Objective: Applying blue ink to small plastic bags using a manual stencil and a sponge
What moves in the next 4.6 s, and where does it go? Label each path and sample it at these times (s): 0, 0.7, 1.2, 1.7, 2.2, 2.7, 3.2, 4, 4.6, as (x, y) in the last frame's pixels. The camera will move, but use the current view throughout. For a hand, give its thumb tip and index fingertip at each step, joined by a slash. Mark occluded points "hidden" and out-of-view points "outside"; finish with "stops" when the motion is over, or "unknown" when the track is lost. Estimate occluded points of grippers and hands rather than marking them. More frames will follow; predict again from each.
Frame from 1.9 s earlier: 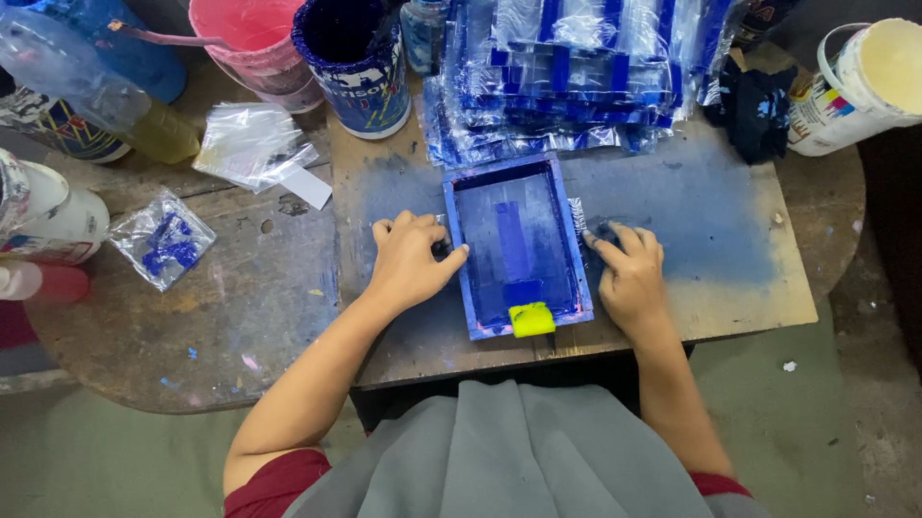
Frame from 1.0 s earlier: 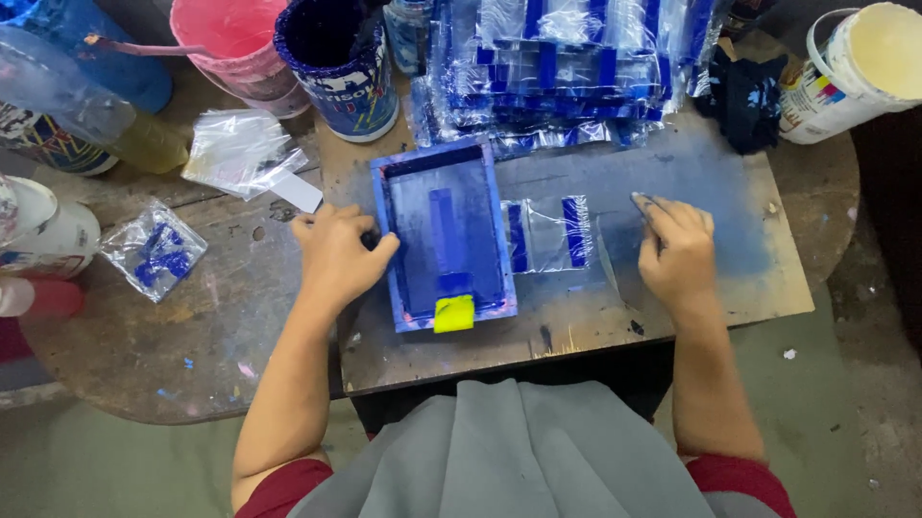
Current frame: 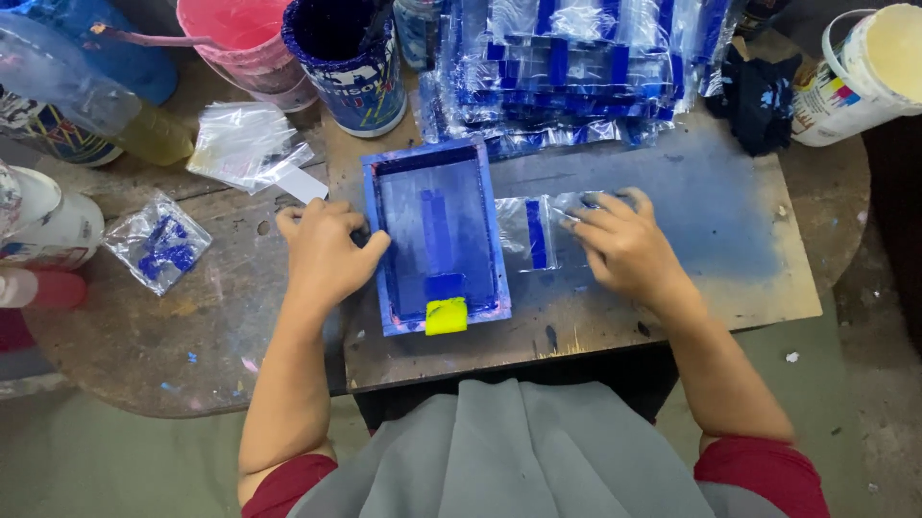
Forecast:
blue stencil screen frame: (435, 236) (476, 239) (453, 229) (458, 232) (465, 234) (478, 240) (437, 221) (481, 242) (481, 241)
yellow sponge squeegee: (445, 315) (486, 314) (470, 303) (474, 307) (483, 310) (493, 311) (462, 295) (493, 320) (495, 313)
left hand: (380, 236)/(365, 246) (421, 235)/(406, 247) (401, 227)/(386, 240) (405, 230)/(390, 243) (414, 235)/(396, 252) (426, 235)/(408, 252) (381, 224)/(364, 240) (425, 240)/(408, 257) (427, 237)/(410, 254)
right hand: (577, 234)/(569, 231) (550, 171)/(535, 149) (560, 208)/(556, 190) (565, 210)/(556, 197) (558, 209)/(549, 199) (554, 196)/(543, 186) (570, 187)/(554, 185) (554, 189)/(540, 178) (548, 193)/(538, 177)

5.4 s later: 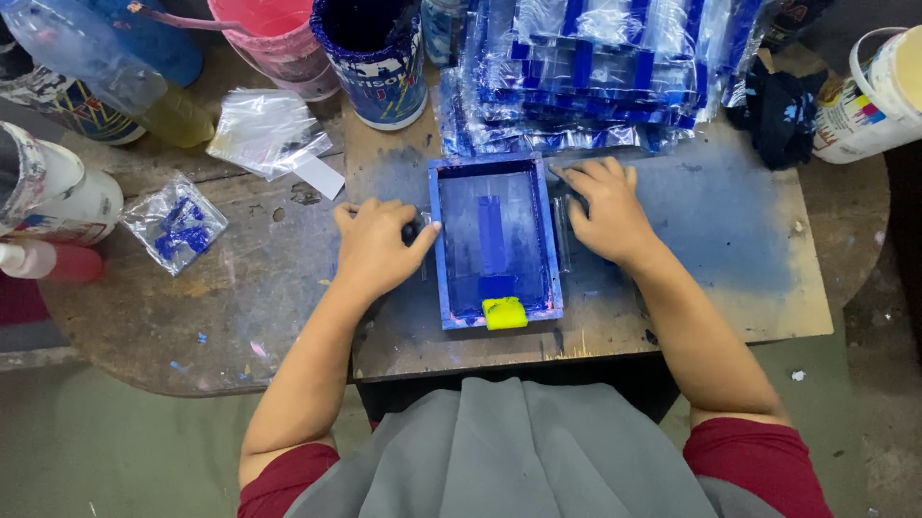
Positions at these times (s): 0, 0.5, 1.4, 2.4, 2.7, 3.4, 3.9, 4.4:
left hand: (435, 226)/(416, 231) (401, 245)/(388, 218) (410, 234)/(407, 219) (414, 248)/(407, 224) (417, 238)/(410, 212) (408, 219)/(402, 210) (404, 215)/(398, 211) (401, 211)/(397, 202)
right hand: (568, 197)/(559, 180) (573, 221)/(562, 184) (580, 211)/(576, 206) (577, 211)/(574, 207) (577, 207)/(575, 191) (572, 206)/(568, 196) (574, 201)/(571, 193) (577, 199)/(575, 188)

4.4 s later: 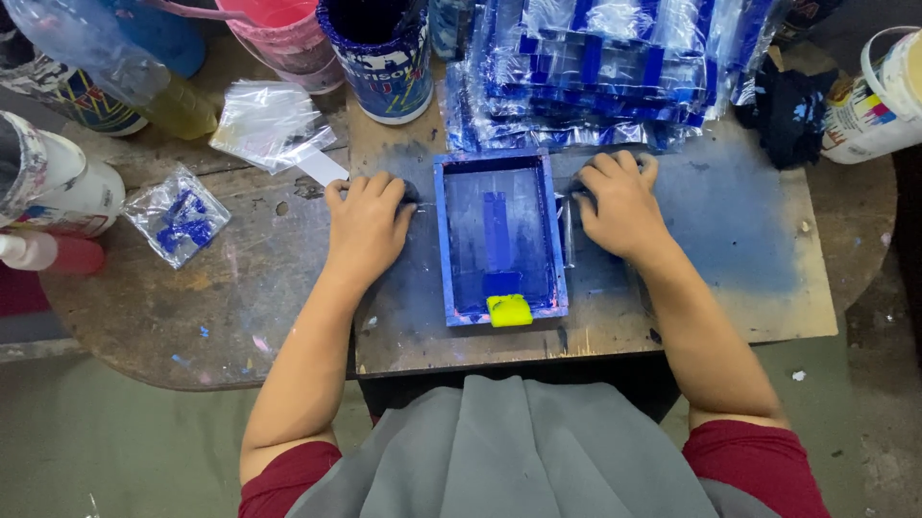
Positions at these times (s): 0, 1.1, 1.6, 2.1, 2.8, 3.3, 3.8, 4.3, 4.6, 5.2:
yellow sponge squeegee: (509, 309) (509, 309) (509, 309) (506, 225) (507, 299) (515, 187) (519, 291) (505, 293) (498, 295) (503, 290)
left hand: (406, 206)/(402, 197) (431, 230)/(423, 189) (452, 280)/(439, 192) (456, 282)/(430, 208) (454, 281)/(423, 218) stops
right hand: (583, 196)/(581, 186) (589, 187)/(587, 181) (534, 320)/(523, 299) (524, 238)/(518, 223) (537, 299)/(515, 295) (539, 185)/(529, 185) (530, 298)/(529, 295) (517, 302)/(512, 297) (510, 300)/(504, 298) (523, 284)/(521, 297)

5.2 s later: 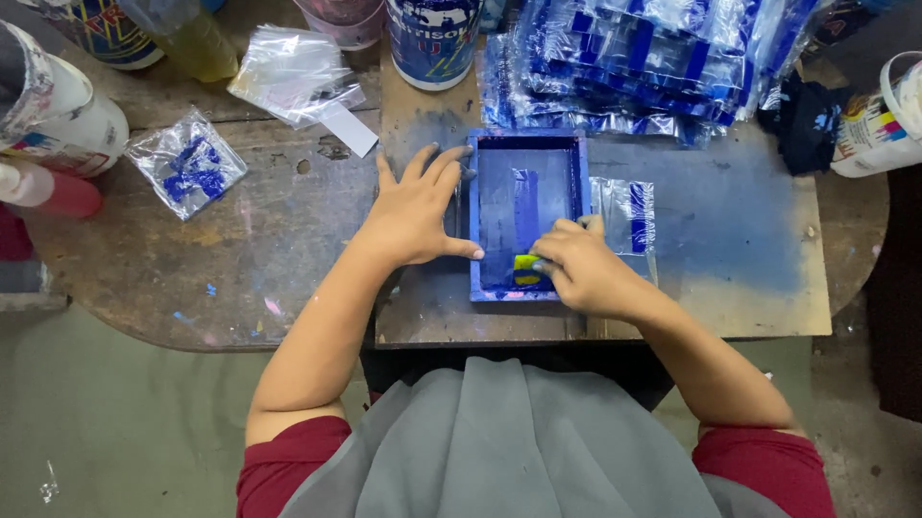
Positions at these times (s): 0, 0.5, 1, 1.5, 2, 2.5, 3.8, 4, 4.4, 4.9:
yellow sponge squeegee: (527, 269) (539, 198) (526, 258) (536, 173) (527, 246) (521, 174) (496, 157) (495, 208) (500, 283) (523, 175)
left hand: (483, 255)/(457, 184) (483, 255)/(457, 188) (484, 257)/(456, 187) (484, 255)/(456, 188) (483, 252)/(455, 187) (482, 257)/(456, 188) (488, 311)/(479, 199) stops
right hand: (548, 264)/(546, 277) (555, 205)/(553, 201) (547, 267)/(541, 268) (562, 172)/(554, 176) (559, 245)/(539, 242) (545, 178)/(537, 179) (519, 158)/(508, 160) (524, 204)/(506, 208) (529, 280)/(510, 279) (550, 177)/(537, 176)

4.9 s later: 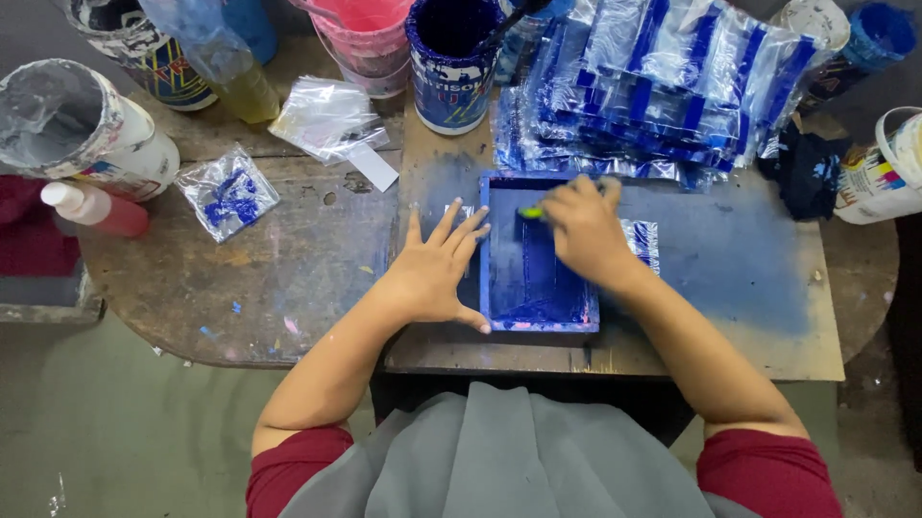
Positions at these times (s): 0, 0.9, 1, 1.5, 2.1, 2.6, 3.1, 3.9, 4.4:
yellow sponge squeegee: (532, 213) (555, 190) (552, 221) (557, 297) (557, 216) (549, 277) (555, 318) stops
clear plastic bag with blue stripes: (638, 243) (638, 243) (638, 243) (638, 243) (638, 243) (638, 243) (638, 243) (648, 296) (635, 281)
left hand: (494, 335)/(483, 231) (491, 305)/(476, 225) (494, 303)/(479, 218) (490, 284)/(475, 224) (490, 288)/(475, 220) (489, 280)/(472, 219) (490, 265)/(483, 215) (444, 213)/(436, 207) (434, 210)/(431, 203)
right hand: (557, 215)/(544, 214) (578, 193)/(566, 193) (578, 223)/(565, 221) (584, 303)/(568, 296) (587, 220)/(572, 222) (577, 281)/(565, 286) (579, 276)/(566, 276) (608, 250)/(601, 232) (607, 225)/(595, 204)

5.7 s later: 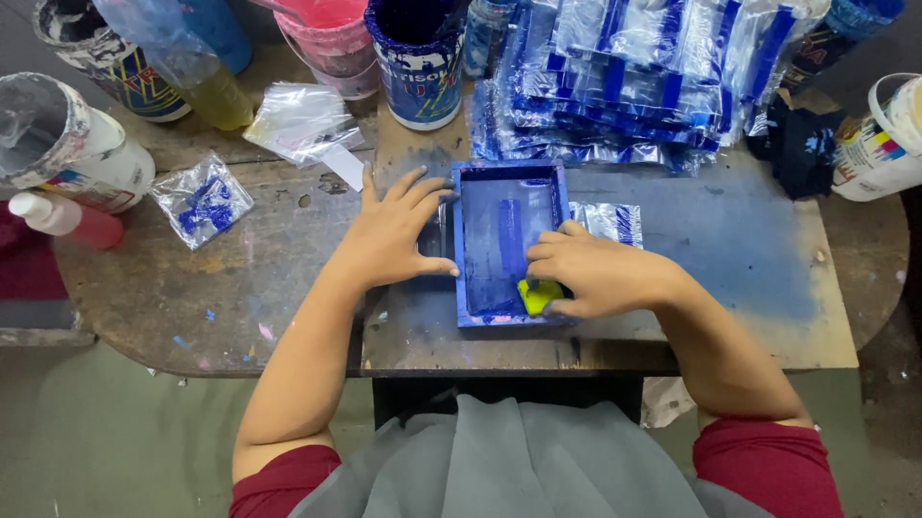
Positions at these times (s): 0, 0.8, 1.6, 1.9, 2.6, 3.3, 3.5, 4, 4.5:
yellow sponge squeegee: (539, 296) (525, 201) (522, 303) (534, 194) (543, 266) (504, 249) (508, 194) (520, 303) (520, 194)
right hand: (548, 312)/(540, 287) (540, 204)/(532, 202) (554, 300)/(533, 299) (563, 192)/(552, 190) (573, 269)/(553, 260) (523, 253)/(515, 245) (528, 197)/(523, 191) (548, 304)/(529, 292) (544, 195)/(530, 190)

